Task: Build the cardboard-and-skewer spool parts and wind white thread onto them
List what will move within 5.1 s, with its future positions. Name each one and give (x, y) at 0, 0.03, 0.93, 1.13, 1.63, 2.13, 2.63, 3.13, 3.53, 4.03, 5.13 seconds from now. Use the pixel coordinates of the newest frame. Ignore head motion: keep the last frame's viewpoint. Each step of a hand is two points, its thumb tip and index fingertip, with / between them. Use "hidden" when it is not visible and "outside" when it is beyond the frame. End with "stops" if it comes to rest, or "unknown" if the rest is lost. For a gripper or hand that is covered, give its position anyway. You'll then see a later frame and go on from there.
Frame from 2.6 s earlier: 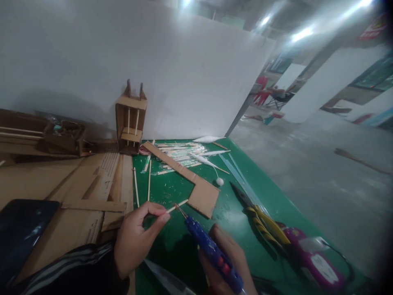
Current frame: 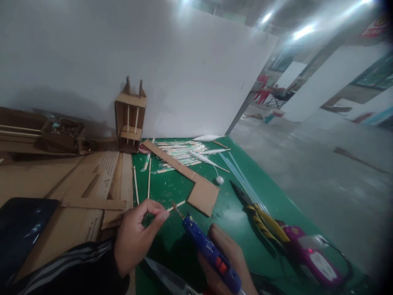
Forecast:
right hand: (203, 249)/(206, 249) (203, 248)/(207, 250) (203, 249)/(208, 252) (203, 250)/(206, 252) (205, 249)/(209, 255) (202, 252)/(207, 255) (203, 252)/(202, 247) (202, 251)/(202, 251) (203, 252)/(204, 249) (200, 248)/(209, 257) (200, 247)/(209, 257)

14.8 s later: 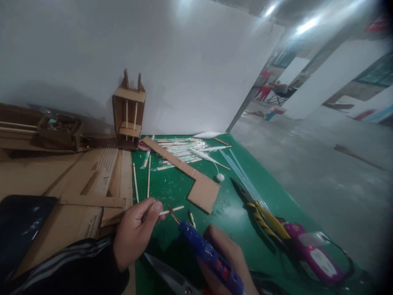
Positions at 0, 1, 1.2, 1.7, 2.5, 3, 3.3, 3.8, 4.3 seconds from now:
blue hot glue gun: (209, 256) (209, 255) (210, 256) (216, 249) (217, 247) stops
left hand: (159, 202)/(161, 219) (160, 201)/(159, 220) (162, 199)/(155, 221) (165, 200)/(164, 210) (167, 206)/(168, 206) stops
right hand: (201, 253)/(208, 257) (201, 254)/(206, 256) (202, 256)/(205, 255) (201, 242)/(210, 255) (199, 239)/(207, 252) (199, 239)/(206, 252) stops

